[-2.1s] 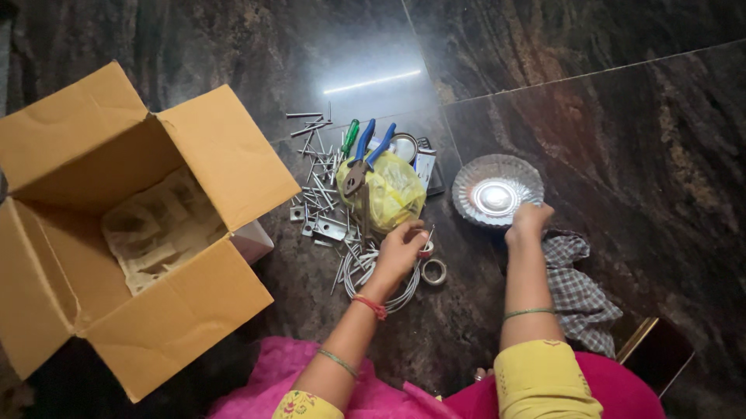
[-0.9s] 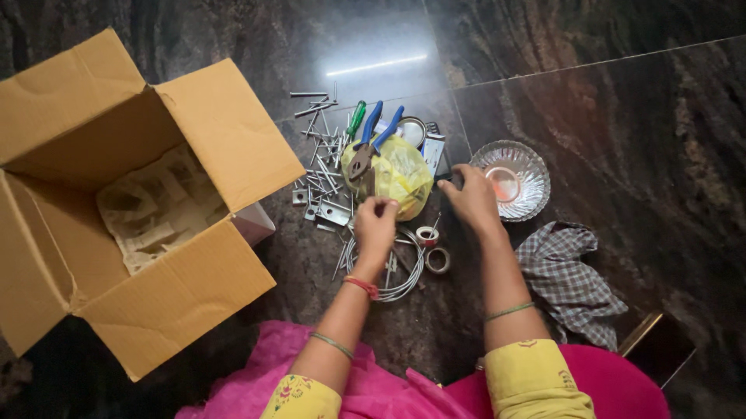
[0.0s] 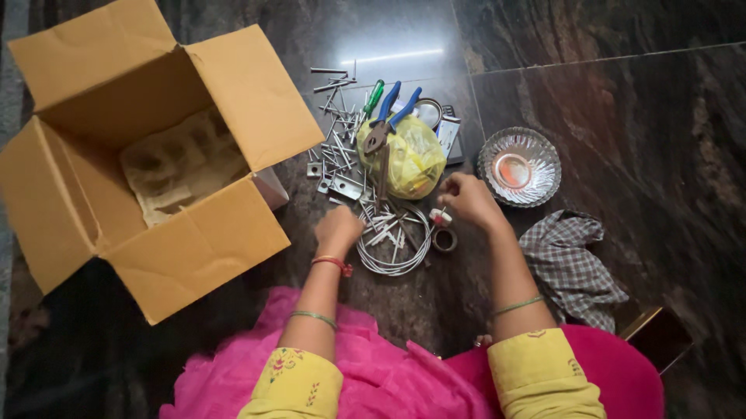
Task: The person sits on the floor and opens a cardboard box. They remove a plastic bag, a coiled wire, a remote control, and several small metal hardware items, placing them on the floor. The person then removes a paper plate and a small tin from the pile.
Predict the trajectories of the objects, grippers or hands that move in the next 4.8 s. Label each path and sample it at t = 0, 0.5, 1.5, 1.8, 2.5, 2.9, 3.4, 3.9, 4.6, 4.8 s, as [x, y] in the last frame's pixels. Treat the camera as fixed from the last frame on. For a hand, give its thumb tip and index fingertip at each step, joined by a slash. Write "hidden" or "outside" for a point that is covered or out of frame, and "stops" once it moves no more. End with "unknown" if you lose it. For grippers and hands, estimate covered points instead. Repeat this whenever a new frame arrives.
coiled metal wire: [393, 239] [396, 236] [392, 209] [385, 178] [392, 217] [389, 213] [390, 214] [389, 211] [390, 195] [387, 192]
left hand: [362, 220]/[351, 219] [363, 224]/[352, 221] [383, 188]/[387, 172] [369, 169]/[373, 152] [388, 172]/[386, 170] [392, 175]/[387, 168] [390, 171]/[383, 166] [388, 185]/[377, 167] [354, 157]/[351, 165] [365, 165]/[343, 140]
right hand: [442, 200]/[445, 191] [430, 218]/[431, 208] [431, 189]/[435, 178] [446, 165]/[449, 159] [423, 154]/[420, 158] [409, 163]/[404, 165] [404, 176]/[400, 182] [417, 162]/[421, 182] [409, 168]/[406, 152] [413, 164]/[408, 150]

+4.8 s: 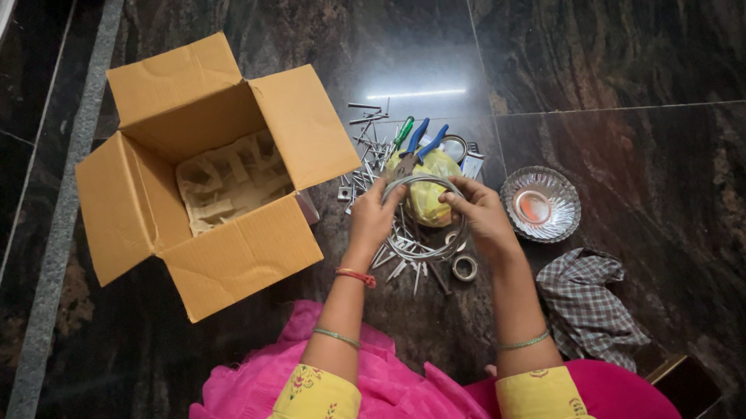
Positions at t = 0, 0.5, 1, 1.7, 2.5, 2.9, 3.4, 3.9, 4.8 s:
coiled metal wire: [424, 218] [428, 221] [429, 222] [423, 227] [422, 224] [414, 228] [405, 240] [405, 228] [391, 218]
left hand: [404, 191]/[386, 166] [404, 183]/[392, 174] [411, 191]/[414, 208] [406, 193]/[408, 215] [405, 178]/[402, 176] [392, 210]/[387, 208] [388, 206]/[380, 206] [382, 208]/[376, 202] [307, 182]/[282, 171]
right hand: [449, 194]/[444, 181] [451, 189]/[445, 180] [451, 193]/[447, 185] [438, 197]/[435, 183] [437, 203]/[431, 192] [444, 194]/[447, 172] [427, 207]/[420, 189] [448, 187]/[448, 176] [424, 200]/[417, 187]

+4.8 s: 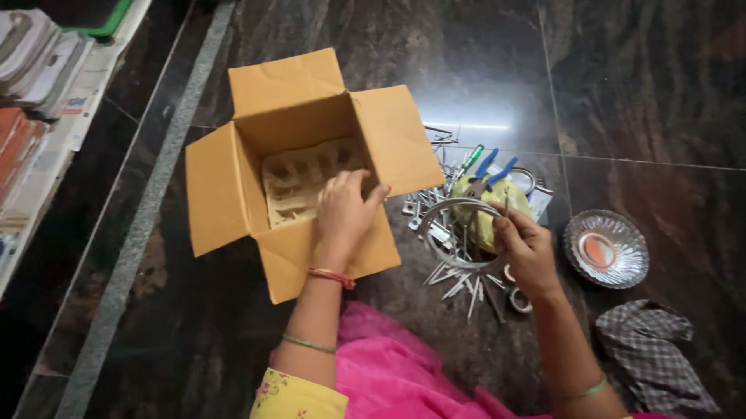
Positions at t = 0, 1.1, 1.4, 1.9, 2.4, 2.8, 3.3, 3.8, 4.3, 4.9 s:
coiled metal wire: [463, 233] [338, 167] [340, 159] [338, 153] [347, 164] [345, 163] [339, 167] [346, 165] stops
open cardboard box: [305, 168] [339, 178] [340, 179] [341, 178] [340, 176] [339, 176] [339, 174] [332, 171] [341, 172] [341, 172]
left hand: [391, 189]/[367, 176] [335, 210]/[330, 198] [341, 220]/[336, 204] [343, 219]/[338, 208] [340, 213]/[338, 205] [340, 211]/[337, 204] [339, 209]/[336, 202] [342, 189]/[336, 183] [498, 282]/[496, 282] [481, 259]/[477, 250]
right hand: [499, 220]/[490, 207] [345, 146]/[344, 136] [355, 142]/[346, 130] [352, 136]/[344, 123] [355, 139]/[343, 125] [355, 144]/[342, 127] [357, 155]/[352, 149] [462, 228]/[463, 220] [535, 237]/[534, 228] [506, 254]/[505, 244]

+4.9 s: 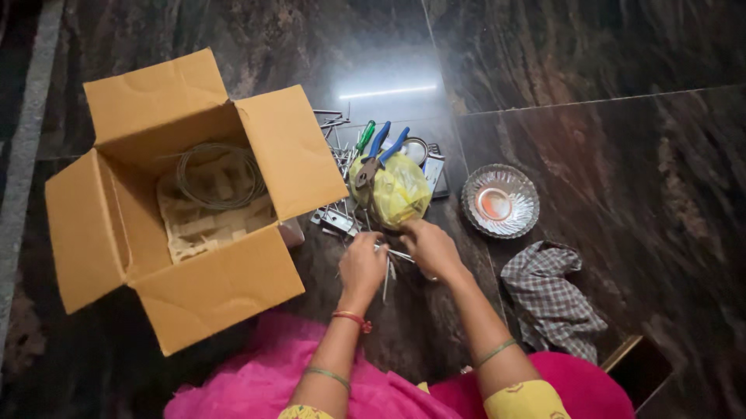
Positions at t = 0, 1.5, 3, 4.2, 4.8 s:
yellow plastic bag: [393, 191] [393, 191] [393, 191] [378, 190] [384, 189]
left hand: [385, 247]/[380, 237] [358, 229]/[356, 229] [403, 247]/[393, 219] [384, 228]/[356, 208] [403, 249]/[403, 213]
right hand: [404, 238]/[403, 227] [429, 228]/[430, 224] [485, 226]/[494, 203] [395, 220]/[396, 210] [413, 220]/[415, 198]

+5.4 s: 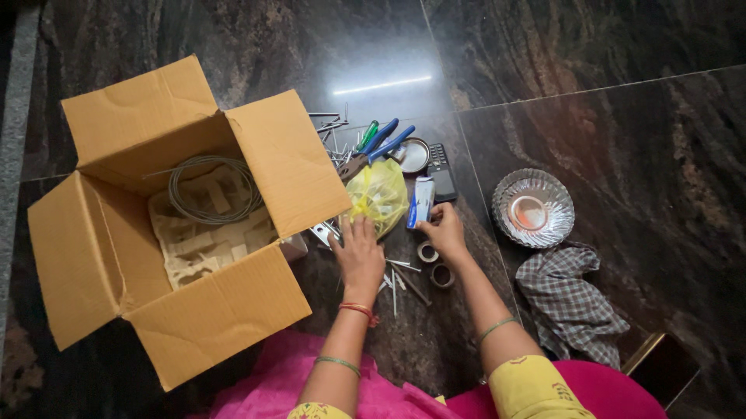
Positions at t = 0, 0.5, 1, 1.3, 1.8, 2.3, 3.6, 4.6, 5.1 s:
yellow plastic bag: [375, 198] [379, 195] [397, 201] [397, 201] [397, 201] [397, 201] [388, 225] [399, 221] [414, 215]
small blue and white packet: [421, 203] [446, 200] [529, 204] [540, 203] [560, 202] [556, 207] stops
left hand: [381, 246]/[367, 219] [414, 242]/[395, 215] [483, 267]/[482, 239] [485, 262]/[484, 236] [476, 253]/[468, 227] [454, 243]/[448, 225] [346, 209]/[352, 205] [392, 210]/[390, 203] [375, 202]/[375, 196]
right hand: [419, 224]/[432, 213] [451, 215]/[449, 204] [527, 216]/[533, 203] [543, 216]/[549, 203] [570, 216]/[573, 207] [494, 198]/[499, 187] [419, 215]/[415, 210] [408, 229]/[406, 180] [427, 202]/[428, 184]

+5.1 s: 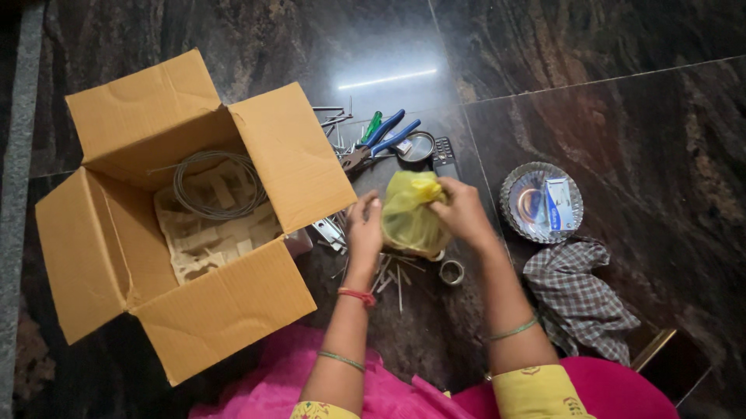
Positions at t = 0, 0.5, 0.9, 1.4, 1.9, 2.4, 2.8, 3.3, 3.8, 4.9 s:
yellow plastic bag: [415, 213] [422, 200] [459, 189] [501, 143] [497, 135] [497, 129] [509, 122] [520, 127] stops
silver paper plate: [541, 203] [541, 203] [541, 203] [541, 203] [541, 203] [541, 203] [541, 203] [552, 207] [564, 206] [564, 206]
left hand: [376, 200]/[376, 194] [389, 197]/[410, 197] [441, 216]/[434, 200] [450, 224]/[448, 205] [450, 229]/[454, 215] [431, 219]/[436, 208] [427, 217]/[434, 206] [426, 217]/[432, 206] [379, 213]/[368, 207] [358, 211]/[348, 205]
right hand: [429, 200]/[430, 181] [440, 193]/[441, 178] [477, 173]/[484, 160] [523, 138]/[537, 129] [516, 135]/[534, 125] [472, 149]/[476, 138] [478, 165]/[494, 143] [510, 178]/[531, 149] [495, 167]/[513, 132] [433, 189]/[442, 180]

